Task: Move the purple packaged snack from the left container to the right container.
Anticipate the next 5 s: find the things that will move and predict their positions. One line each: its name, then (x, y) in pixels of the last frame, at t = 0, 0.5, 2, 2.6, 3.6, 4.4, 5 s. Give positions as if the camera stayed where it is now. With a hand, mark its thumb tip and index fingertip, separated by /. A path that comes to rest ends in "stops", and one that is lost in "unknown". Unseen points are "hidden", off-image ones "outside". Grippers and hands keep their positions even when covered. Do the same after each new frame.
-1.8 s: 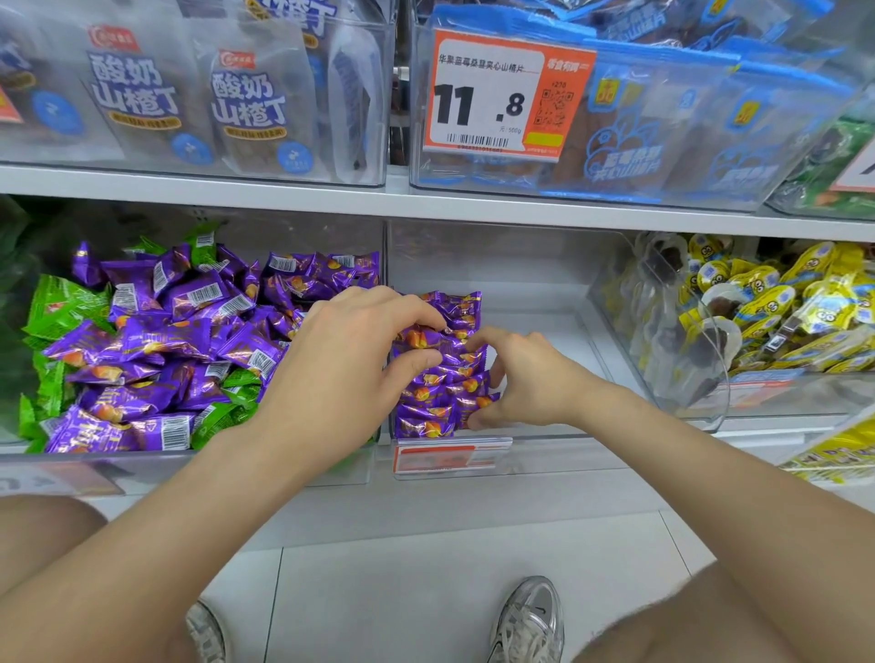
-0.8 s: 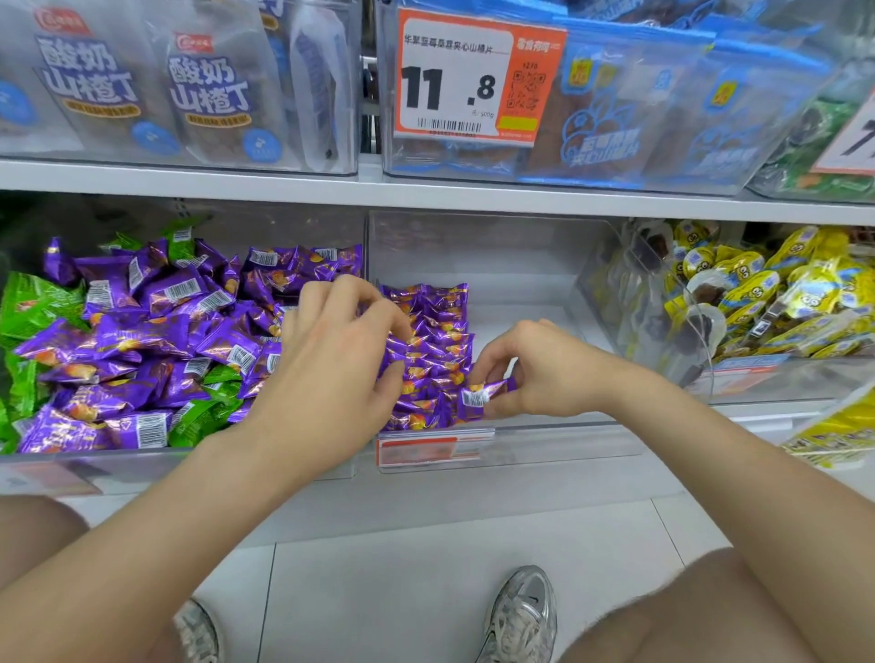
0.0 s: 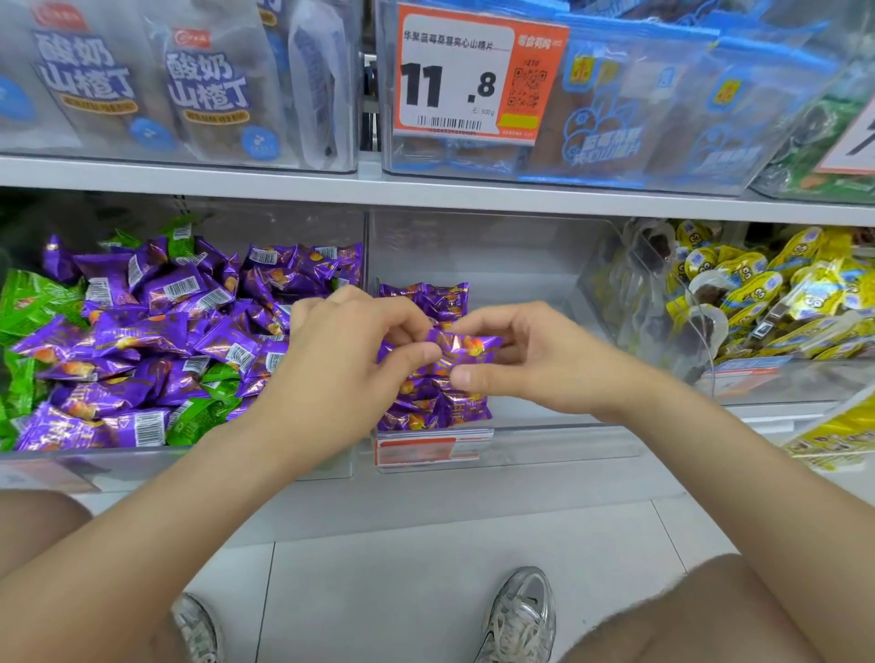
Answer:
purple snack packet: (458, 351) (481, 393) (456, 405) hidden hidden hidden hidden
purple snack packet: hidden hidden hidden hidden (252, 262) (456, 389) (457, 420)
purple snack packet: hidden hidden hidden hidden (184, 283) (398, 322) (442, 339)
left hand: (437, 343)/(428, 343) (408, 385)/(430, 374) (399, 381)/(423, 385) (177, 364)/(160, 308) (212, 277)/(224, 284) (401, 327)/(413, 312) (434, 356)/(441, 333)
right hand: (459, 371)/(446, 354) (486, 407)/(482, 381) (456, 424)/(461, 394) (284, 357)/(262, 348) (257, 265)/(247, 262) (467, 400)/(464, 382) (502, 422)/(475, 430)

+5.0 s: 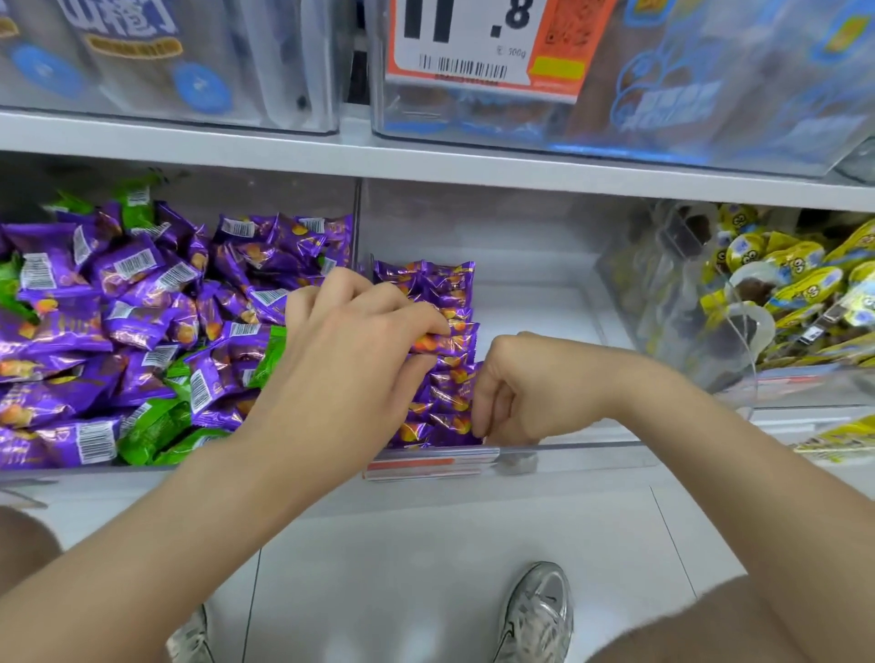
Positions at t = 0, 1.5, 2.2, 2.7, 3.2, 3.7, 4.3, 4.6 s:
purple snack packet: (443, 340) (515, 277) (496, 274) (494, 276) (502, 274) (485, 273) (478, 274) (478, 274)
left hand: (433, 360)/(442, 333) (413, 311)/(418, 293) (421, 320)/(412, 314) (419, 319)/(410, 321) (419, 323)/(410, 324) (417, 324)/(415, 327) (165, 332)/(110, 279) (153, 366)/(127, 314)
right hand: (507, 431)/(477, 440) (525, 287)/(519, 267) (513, 271)/(494, 267) (488, 277)/(493, 272) (508, 276)/(518, 265) (503, 273)/(510, 269) (270, 314)/(253, 305) (189, 285)/(202, 223)

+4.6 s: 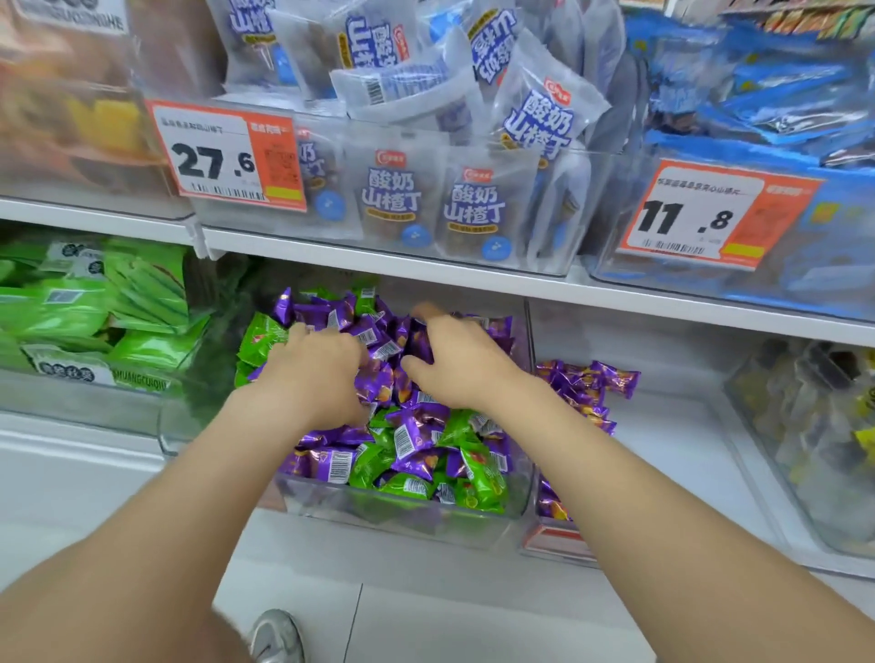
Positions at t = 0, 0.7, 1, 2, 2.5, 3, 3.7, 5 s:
purple snack packet: hidden (409, 374) (446, 347) (663, 380) (634, 390) (630, 384) hidden hidden
purple snack packet: hidden (361, 336) (383, 349) (594, 378) (582, 379) (581, 383) (616, 383) (625, 396)
left hand: (369, 417)/(353, 374) (346, 333)/(340, 355) (397, 362)/(368, 345) (613, 369)/(598, 386) (618, 375)/(582, 377) (616, 377)/(586, 378) (629, 350)/(602, 369) (586, 402)/(593, 408)
right hand: (406, 359)/(417, 316) (404, 389)/(397, 368) (438, 361)/(435, 340) (663, 381)/(661, 353) (630, 399)/(634, 385) (625, 390)/(618, 376) (611, 410)/(601, 367) (641, 400)/(631, 380)

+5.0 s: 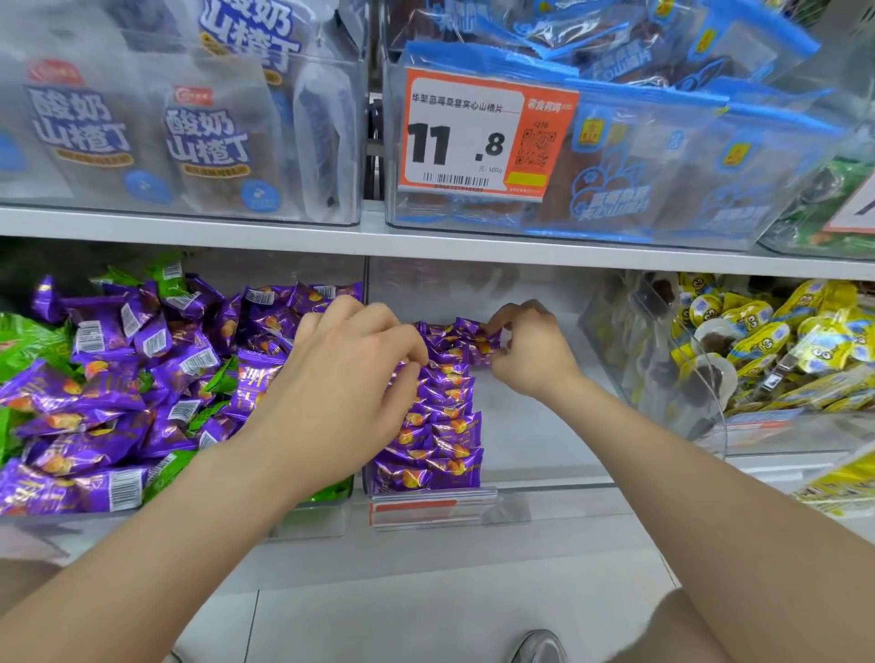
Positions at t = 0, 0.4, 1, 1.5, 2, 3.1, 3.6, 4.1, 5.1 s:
purple snack packet: hidden hidden (267, 342) (254, 327) (412, 306) (486, 356) hidden hidden hidden
purple snack packet: hidden hidden (156, 334) (148, 331) (295, 332) (417, 353) (440, 366) (501, 376) (471, 388)
left hand: (413, 363)/(422, 368) (210, 404)/(249, 340) (202, 343)/(182, 317) (199, 344)/(192, 314) (327, 342)/(310, 324) (418, 358)/(428, 331) (449, 392)/(429, 341) (423, 401)/(423, 402) (204, 430)/(225, 381)
right hand: (500, 351)/(491, 332) (358, 362)/(328, 364) (285, 366)/(282, 340) (257, 323)/(241, 307) (401, 335)/(403, 294) (481, 369)/(472, 354) (449, 387)/(429, 356) (500, 383)/(493, 366) (341, 399)/(294, 388)

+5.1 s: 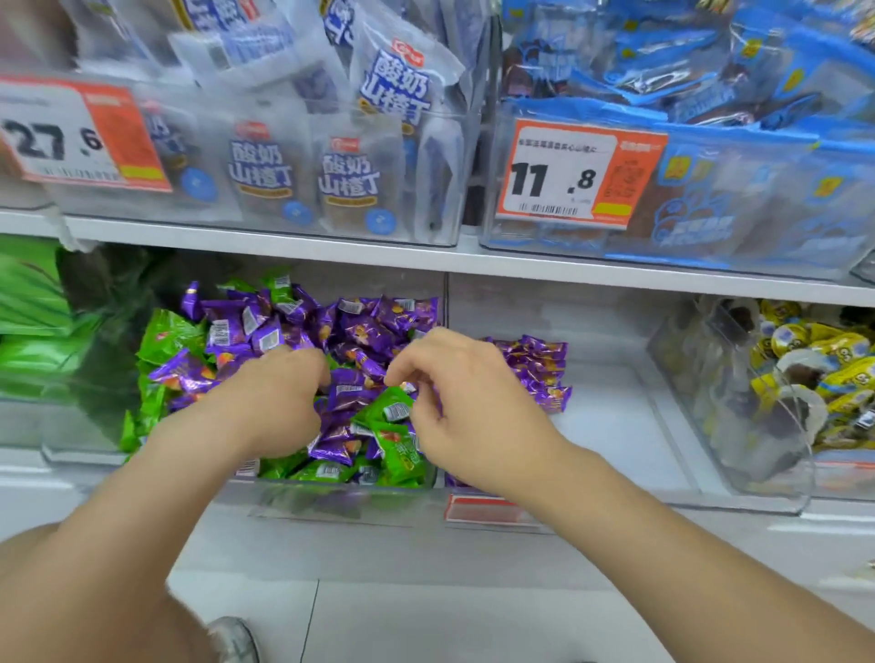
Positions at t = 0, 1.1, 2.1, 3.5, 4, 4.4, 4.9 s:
purple snack packet: hidden (389, 340) (571, 394) hidden hidden hidden hidden
purple snack packet: hidden (344, 360) (516, 369) (575, 391) (583, 414) (568, 417) (574, 425)
left hand: (308, 417)/(324, 377) (342, 335)/(347, 338) (495, 344)/(495, 352) (522, 386)/(525, 392) (577, 480)/(546, 487) (581, 476)/(550, 499) (549, 450)/(531, 453)
right hand: (431, 398)/(392, 385) (408, 346)/(376, 310) (568, 408)/(573, 393) (555, 387)/(548, 371) (580, 421)/(560, 402) (563, 426)/(556, 407) (571, 379)/(544, 380)

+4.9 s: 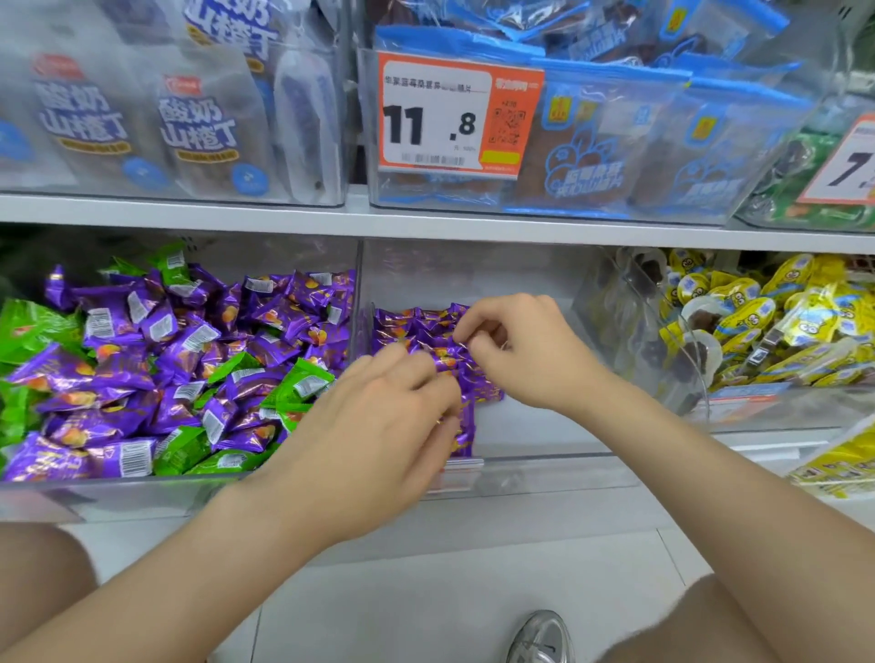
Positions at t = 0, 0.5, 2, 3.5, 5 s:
purple snack packet: hidden hidden (278, 306) (499, 400) (480, 401)
purple snack packet: hidden hidden (217, 344) (424, 392) (488, 422)
left hand: (456, 414)/(441, 420) (243, 417)/(250, 368) (209, 337)/(222, 314) (434, 397)/(435, 390) (478, 431)/(455, 463)
right hand: (487, 341)/(462, 345) (313, 376)/(277, 362) (281, 294)/(234, 304) (514, 402)/(493, 383) (507, 427)/(498, 408)

